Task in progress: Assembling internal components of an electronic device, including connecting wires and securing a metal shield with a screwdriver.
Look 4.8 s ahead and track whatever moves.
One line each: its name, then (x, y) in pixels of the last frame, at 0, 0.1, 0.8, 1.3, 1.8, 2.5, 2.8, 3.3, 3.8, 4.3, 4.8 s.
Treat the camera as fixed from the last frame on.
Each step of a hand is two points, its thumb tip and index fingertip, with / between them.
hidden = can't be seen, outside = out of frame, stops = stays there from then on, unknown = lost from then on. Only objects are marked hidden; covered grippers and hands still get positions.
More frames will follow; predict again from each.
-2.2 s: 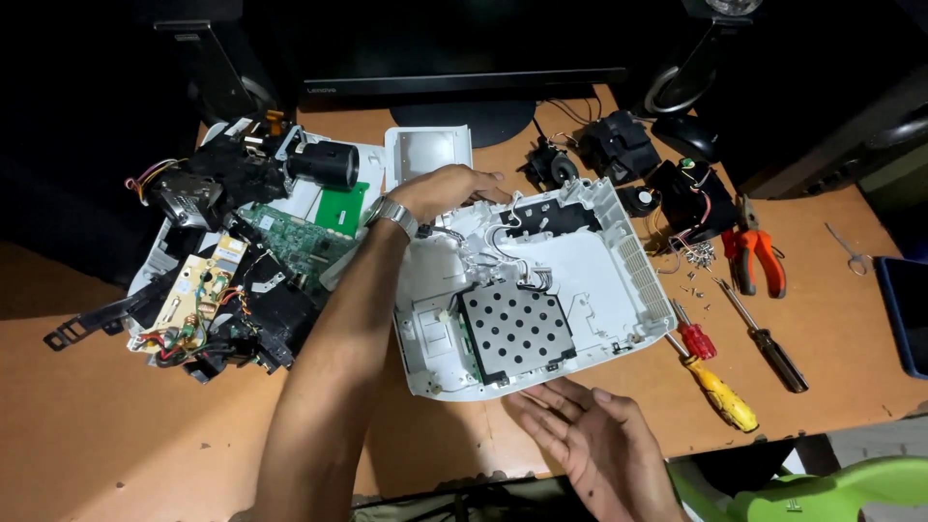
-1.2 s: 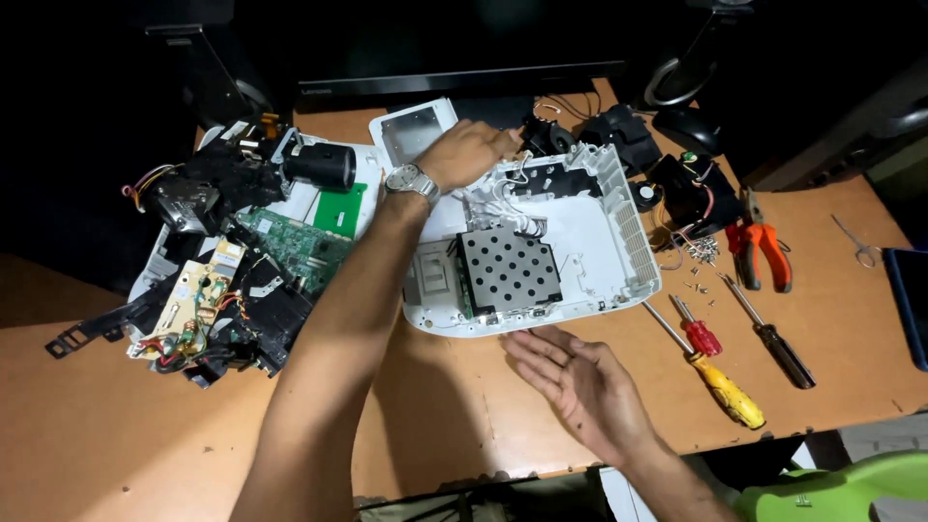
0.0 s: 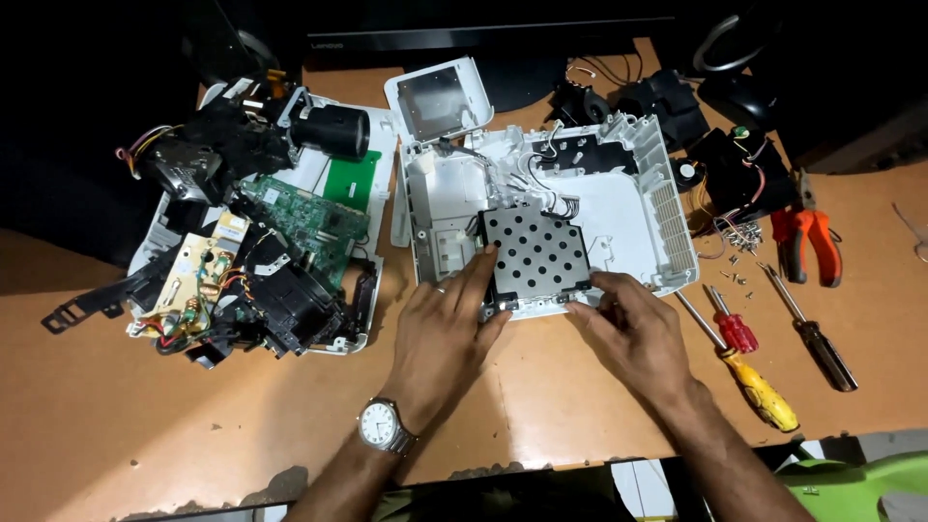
right hand: (577, 305)/(590, 281) (577, 304)/(591, 281) (575, 301)/(590, 281) (576, 302)/(592, 283) (574, 303)/(589, 290) (567, 311)/(591, 286) (546, 324)/(590, 280) (530, 313)/(591, 241) (530, 317)/(581, 256) (591, 294)/(606, 249) (581, 288)/(608, 246)

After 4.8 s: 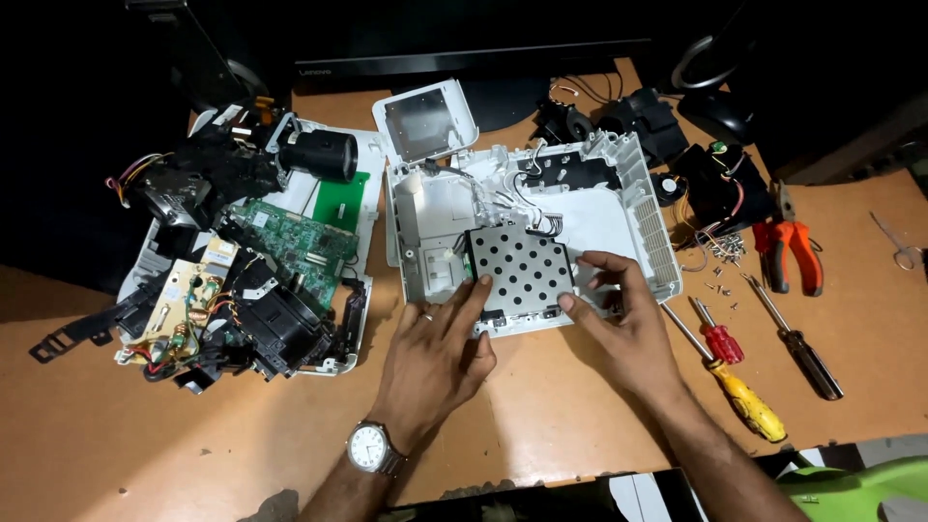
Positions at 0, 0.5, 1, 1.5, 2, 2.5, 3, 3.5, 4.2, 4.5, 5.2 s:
yellow-handled screwdriver: (731, 381) (731, 381) (731, 381) (731, 381) (731, 381) (722, 368) (821, 438) (893, 378) (893, 350) (863, 357) (750, 332)
left hand: (484, 333)/(493, 275) (481, 338)/(485, 278) (482, 342)/(485, 278) (530, 405)/(545, 363) (581, 397)/(585, 350) (585, 397)/(581, 365) (582, 396)/(578, 373) (584, 394)/(578, 375) (587, 395)/(584, 383) (577, 378)/(581, 364) (546, 348)/(552, 343)
right hand: (565, 303)/(591, 261) (564, 300)/(585, 253) (569, 291)/(592, 248) (609, 299)/(612, 313) (714, 344)/(718, 332) (703, 365)/(717, 352) (811, 409)/(798, 384) (851, 358)/(857, 344) (841, 332)/(813, 338) (808, 347)/(783, 364) (704, 335)/(686, 354)

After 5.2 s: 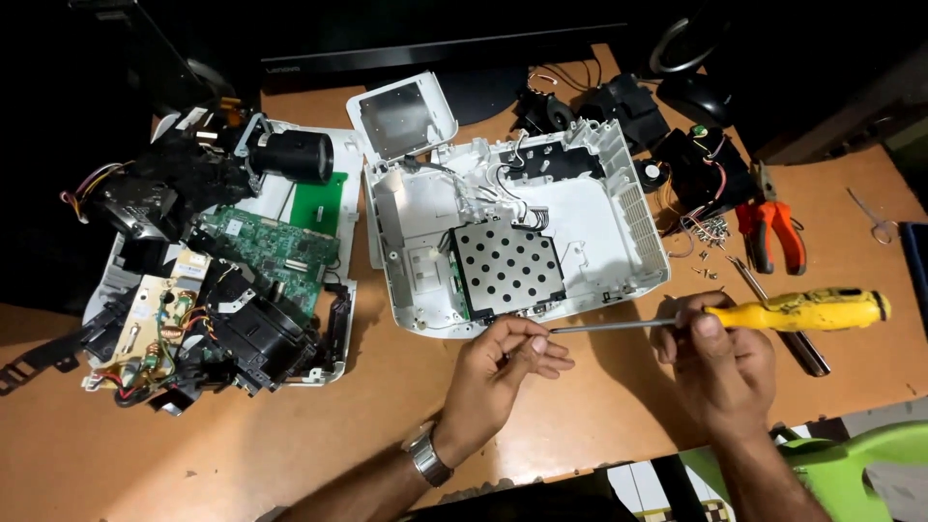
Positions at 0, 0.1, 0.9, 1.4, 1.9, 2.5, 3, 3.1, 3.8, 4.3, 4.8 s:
yellow-handled screwdriver: (747, 316) (756, 322) (724, 328) (717, 318) (723, 336) (730, 302) (698, 310) (698, 311) (656, 271) (613, 264) (609, 255)
left hand: (542, 342)/(547, 336) (542, 344)/(549, 346) (525, 356)/(532, 353) (527, 357)/(534, 347) (542, 362)/(547, 350) (532, 362)/(531, 319) (538, 363)/(553, 359) (538, 363)/(553, 361) (539, 363)/(552, 363) (538, 362)/(551, 364) (616, 285)/(585, 273)
right hand: (701, 321)/(682, 341) (707, 326)/(687, 338) (682, 338)/(665, 347) (673, 327)/(659, 335) (627, 359)/(610, 354) (622, 321)/(611, 306) (607, 316)/(600, 307) (605, 317)/(598, 310) (588, 311)/(580, 298) (566, 314)/(558, 295) (557, 302)/(579, 298)

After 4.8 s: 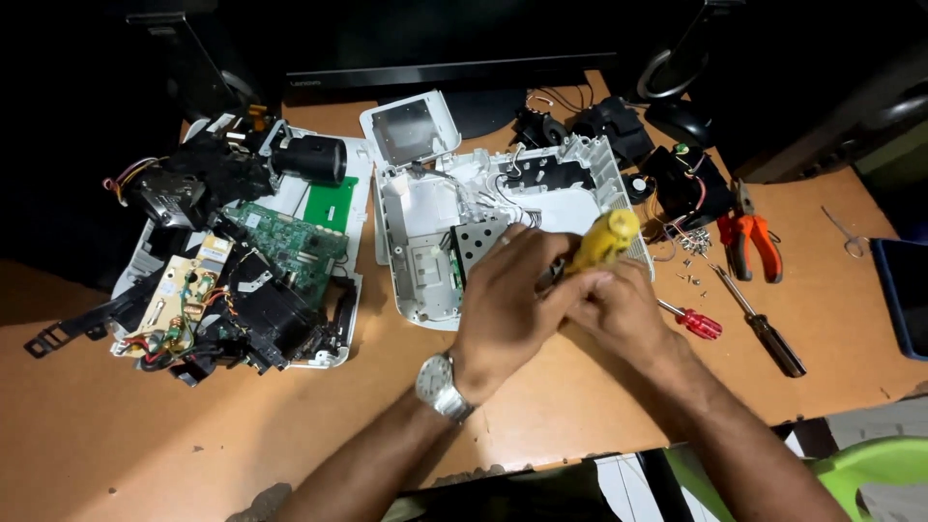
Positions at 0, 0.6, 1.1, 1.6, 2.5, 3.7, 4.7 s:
yellow-handled screwdriver: (592, 252) (580, 247) (596, 245) (597, 256) (572, 258) (858, 279) (812, 298)
left hand: (595, 274)/(569, 266) (585, 275)/(583, 235) (559, 280)/(565, 275) (510, 289)/(522, 267) (510, 289)/(520, 270) (527, 287)/(542, 272) (579, 309)/(586, 296)
right hand: (547, 301)/(568, 298) (539, 290)/(551, 304) (606, 292)/(605, 171) (567, 282)/(570, 236) (553, 274)/(583, 238) (878, 264)/outside (857, 277)/outside

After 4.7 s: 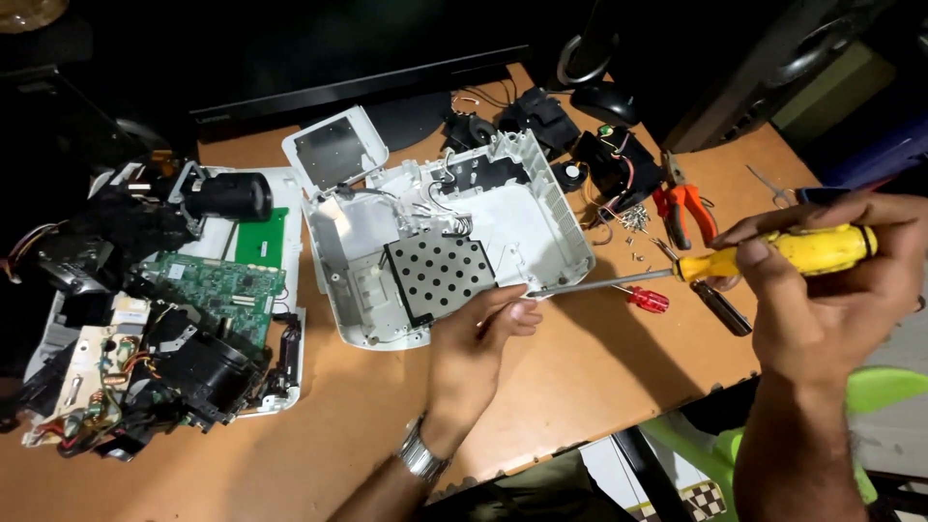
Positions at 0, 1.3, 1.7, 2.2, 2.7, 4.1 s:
yellow-handled screwdriver: (725, 264) (612, 274) (552, 279) (527, 278) (509, 289) (450, 286)
left hand: (518, 306)/(525, 292) (407, 332)/(432, 294) (417, 351)/(422, 346) (431, 341)/(425, 333) (432, 339)/(428, 335) (429, 335)/(435, 339)
right hand: (761, 238)/(824, 231) (634, 255)/(689, 236) (557, 263)/(599, 233) (520, 268)/(552, 238) (495, 299)/(505, 280) (399, 326)/(419, 280)

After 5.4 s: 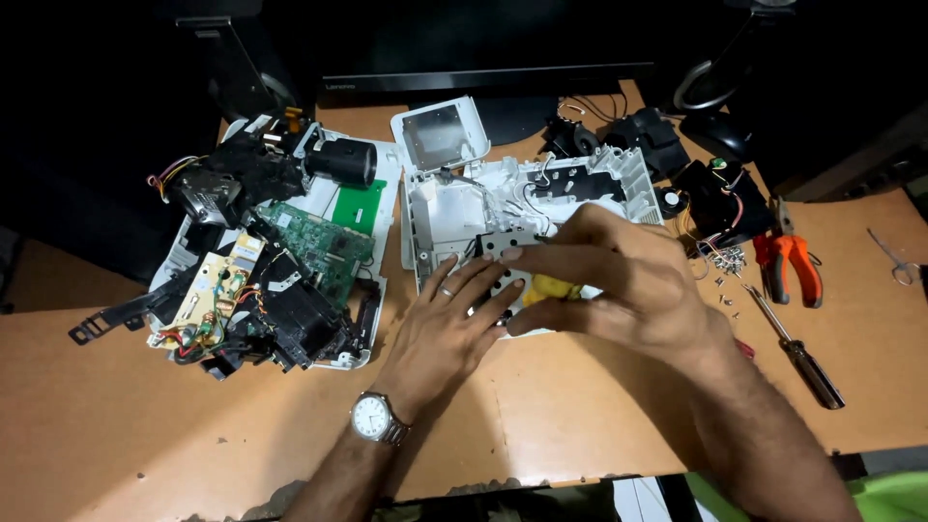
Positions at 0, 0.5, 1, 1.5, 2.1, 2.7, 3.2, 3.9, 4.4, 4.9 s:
white plastic projector casing: (535, 244) (535, 244) (535, 244) (535, 244) (535, 244) (543, 248) (540, 251) (556, 236) (564, 241) (563, 285)
perforated metal shield: (510, 254) (510, 254) (510, 254) (510, 254) (510, 254) (510, 254) (510, 254) (582, 322) (658, 337) (666, 332)
yellow-handled screwdriver: (547, 290) (535, 312) (525, 319) (543, 309) (744, 313) (676, 393) (659, 396) (695, 357) (733, 245) (605, 150)
left hand: (507, 324)/(518, 284) (504, 327)/(512, 291) (511, 333)/(503, 299) (506, 327)/(512, 282) (467, 283)/(460, 232) (530, 188)/(529, 176) (516, 173)/(517, 179) (495, 164)/(494, 161) (472, 226)/(465, 235) (482, 322)/(487, 333)
right hand: (513, 323)/(520, 257) (529, 323)/(506, 278) (530, 343)/(496, 288) (537, 330)/(525, 300) (731, 261)/(738, 260) (634, 327)/(629, 327) (645, 329)/(623, 332) (677, 282)/(681, 300) (681, 182)/(675, 208) (589, 173)/(608, 180)

